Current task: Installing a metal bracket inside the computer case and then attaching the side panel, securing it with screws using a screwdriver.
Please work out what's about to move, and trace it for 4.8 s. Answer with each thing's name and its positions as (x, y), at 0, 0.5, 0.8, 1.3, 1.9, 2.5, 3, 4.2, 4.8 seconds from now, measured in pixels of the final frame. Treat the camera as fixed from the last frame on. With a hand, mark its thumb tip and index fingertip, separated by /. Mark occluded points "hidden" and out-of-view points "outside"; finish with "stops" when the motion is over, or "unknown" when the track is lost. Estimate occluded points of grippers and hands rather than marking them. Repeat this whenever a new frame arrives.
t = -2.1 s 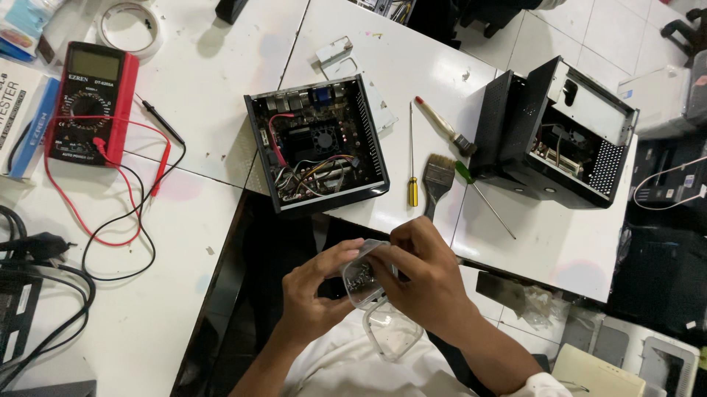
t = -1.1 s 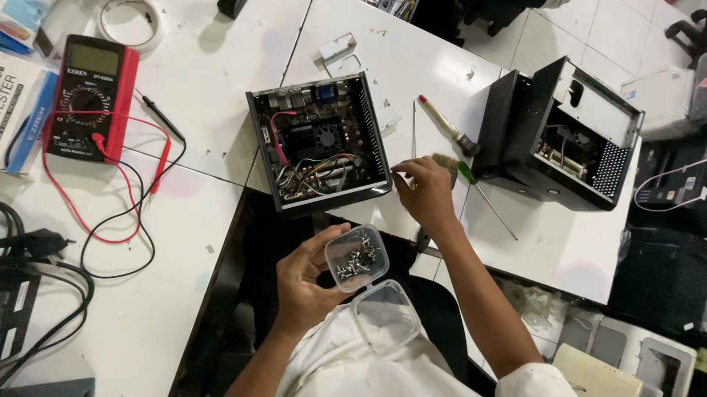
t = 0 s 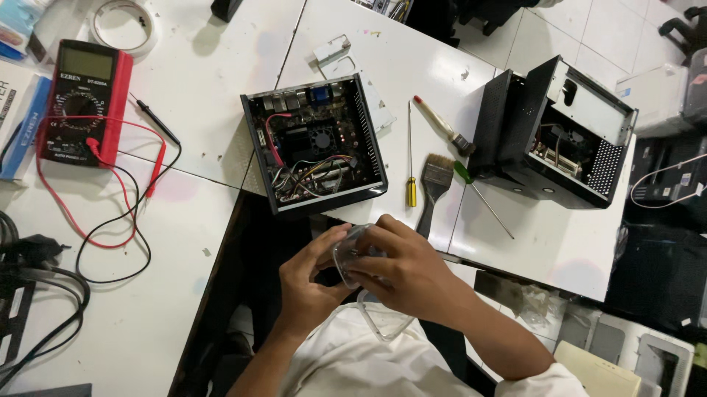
clear plastic screw box with hinged lid: (353, 259) (348, 254) (354, 253) (355, 253) (379, 254) (365, 254) (364, 254) (377, 264) (382, 263)
left hand: (368, 277)/(346, 234) (360, 269)/(339, 228) (361, 267)/(336, 224) (365, 268)/(337, 224) (375, 274)/(361, 239) (372, 275)/(353, 235) (371, 274)/(351, 235) (385, 281)/(361, 239) (386, 277)/(371, 245)
right hand: (342, 273)/(345, 269) (358, 260)/(357, 253) (401, 167)/(402, 167) (415, 214)/(414, 186) (408, 258)/(405, 250) (403, 167)/(402, 156) (398, 161)/(398, 158) (410, 287)/(414, 281) (397, 263)/(393, 260)

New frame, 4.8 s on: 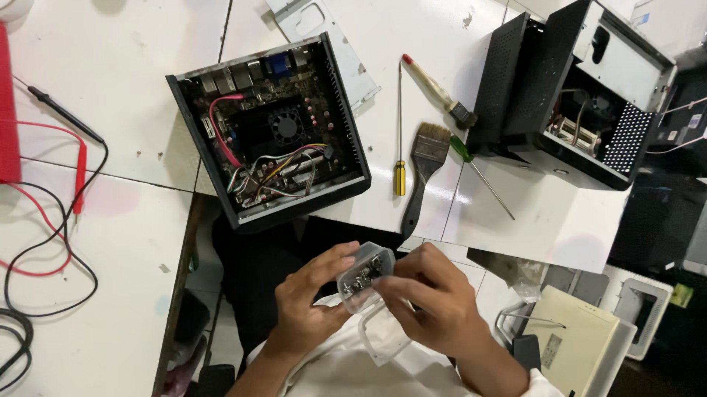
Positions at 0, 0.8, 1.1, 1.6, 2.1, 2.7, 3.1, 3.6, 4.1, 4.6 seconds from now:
clear plastic screw box with hinged lid: (366, 280) (362, 274) (365, 277) (367, 276) (364, 276) (364, 277) (362, 272) (359, 266) (358, 270) (350, 264)
left hand: (372, 293)/(352, 262) (368, 283)/(350, 253) (372, 288)/(347, 252) (374, 288)/(351, 255) (369, 288)/(349, 254) (370, 289)/(348, 253) (367, 286)/(350, 257) (359, 279)/(348, 252) (369, 281)/(343, 241) (356, 275)/(329, 236)
right hand: (383, 285)/(378, 284) (380, 273)/(377, 266) (394, 279)/(393, 270) (396, 272)/(393, 261) (389, 283)/(367, 281) (393, 276)/(377, 269) (370, 276)/(370, 265) (359, 268)/(361, 260) (370, 272)/(369, 269) (383, 159)/(391, 155)

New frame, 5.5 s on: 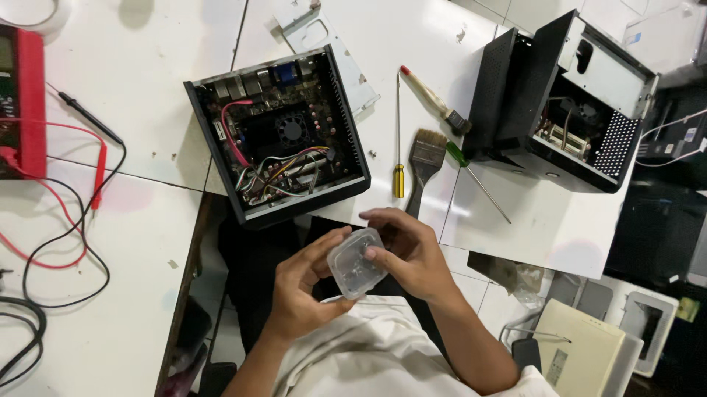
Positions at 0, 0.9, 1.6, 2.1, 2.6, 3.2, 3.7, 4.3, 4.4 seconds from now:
clear plastic screw box with hinged lid: (358, 262) (98, 233) (77, 230) stops
yellow-handled screwdriver: (398, 151) (398, 151) (398, 151) (398, 151) (398, 151) (398, 151) (417, 135) (436, 135) (437, 135)
small silver screw: (372, 156) (372, 156) (384, 151) (382, 167) (372, 223) (268, 180) (257, 178) (263, 182) (263, 184)
left hand: (362, 299)/(341, 239) (88, 225)/(29, 217) (232, 208)/(226, 201) (339, 215)/(339, 204) (373, 225)/(375, 224) (272, 180)/(267, 178) (257, 180)/(253, 179) (264, 185)/(263, 184) (265, 190)/(265, 186)
right hand: (365, 249)/(363, 218) (384, 207)/(387, 189) (376, 150)/(379, 148) (381, 171)/(382, 169) (370, 225)/(368, 224) (394, 205)/(413, 193) (434, 172)/(443, 161) (441, 139)/(441, 148) (442, 142)/(442, 152)

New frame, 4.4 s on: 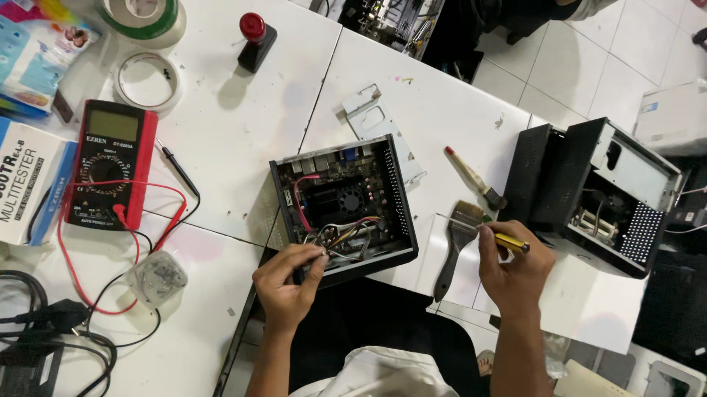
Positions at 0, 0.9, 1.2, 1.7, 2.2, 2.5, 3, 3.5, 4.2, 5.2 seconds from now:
yellow-handled screwdriver: (488, 235) (402, 243) (410, 262) (431, 305) (430, 322) (435, 331) (427, 293) (414, 283) (310, 239) (302, 249)
small silver screw: (325, 253) (311, 269) (317, 276) (323, 295) (323, 300) (325, 297) (327, 284) (331, 271) (300, 256) (293, 252)
left hand: (324, 256)/(324, 253) (312, 271)/(308, 271) (319, 279)/(316, 277) (325, 295)/(321, 292) (326, 303)/(322, 297) (326, 299)/(323, 297) (328, 287)/(325, 284) (283, 263)/(283, 247) (279, 239)/(278, 227) (278, 242)/(278, 231)
right hand: (484, 228)/(483, 234) (468, 295)/(464, 290) (472, 300)/(469, 292) (493, 310)/(490, 306) (497, 312)/(494, 308) (488, 315)/(496, 318) (473, 272)/(479, 281) (463, 266)/(478, 274) (373, 267)/(392, 275) (341, 288)/(360, 289)

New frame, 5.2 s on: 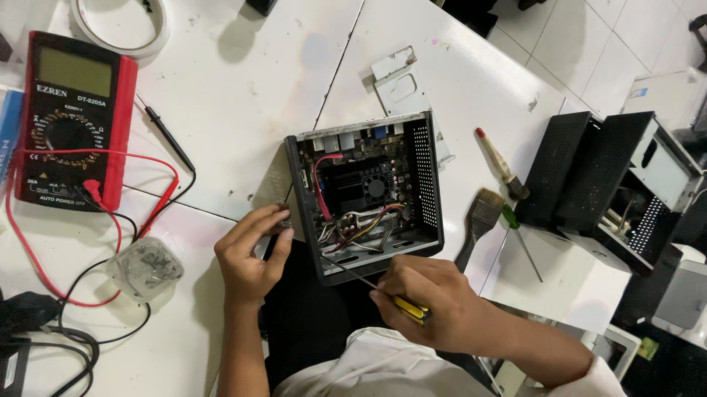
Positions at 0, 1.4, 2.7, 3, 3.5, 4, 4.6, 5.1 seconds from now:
yellow-handled screwdriver: (387, 293) (345, 287) (337, 295) hidden hidden hidden hidden hidden
left hand: (287, 228)/(287, 215) (333, 281)/(335, 278) (330, 281)/(331, 281) (336, 286)/(337, 277) (343, 302)/(340, 279) (334, 292)/(330, 276) (334, 285)/(337, 269) (326, 276)/(331, 273)
right hand: (372, 294)/(397, 298) (338, 321)/(342, 310) (342, 306)/(339, 307) (350, 297)/(347, 299) (351, 299)/(353, 304) (335, 316)/(306, 298) (335, 310)/(356, 300) (343, 290)/(359, 291)

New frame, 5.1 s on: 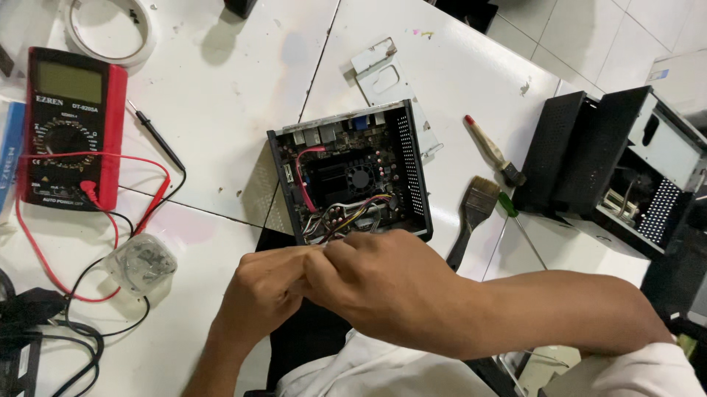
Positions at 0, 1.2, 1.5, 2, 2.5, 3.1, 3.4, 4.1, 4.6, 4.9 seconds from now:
yellow-handled screwdriver: hidden (322, 269) hidden hidden hidden hidden hidden hidden hidden (435, 256)
left hand: (310, 265)/(316, 263) (312, 267)/(324, 257) (306, 270)/(312, 265) (333, 263)/(338, 194) (338, 262)/(335, 197) (335, 254)/(336, 198) (333, 253)/(328, 249) (340, 250)/(325, 232) (347, 257)/(340, 223) (346, 258)/(338, 220)
right hand: (323, 276)/(337, 276) (355, 284)/(344, 296) (298, 289)/(326, 291) (338, 257)/(346, 264) (336, 242)/(354, 226) (337, 271)/(339, 279) (343, 239)/(354, 259) (327, 258)/(325, 262) (335, 263)/(348, 267) (452, 265)/(440, 254)

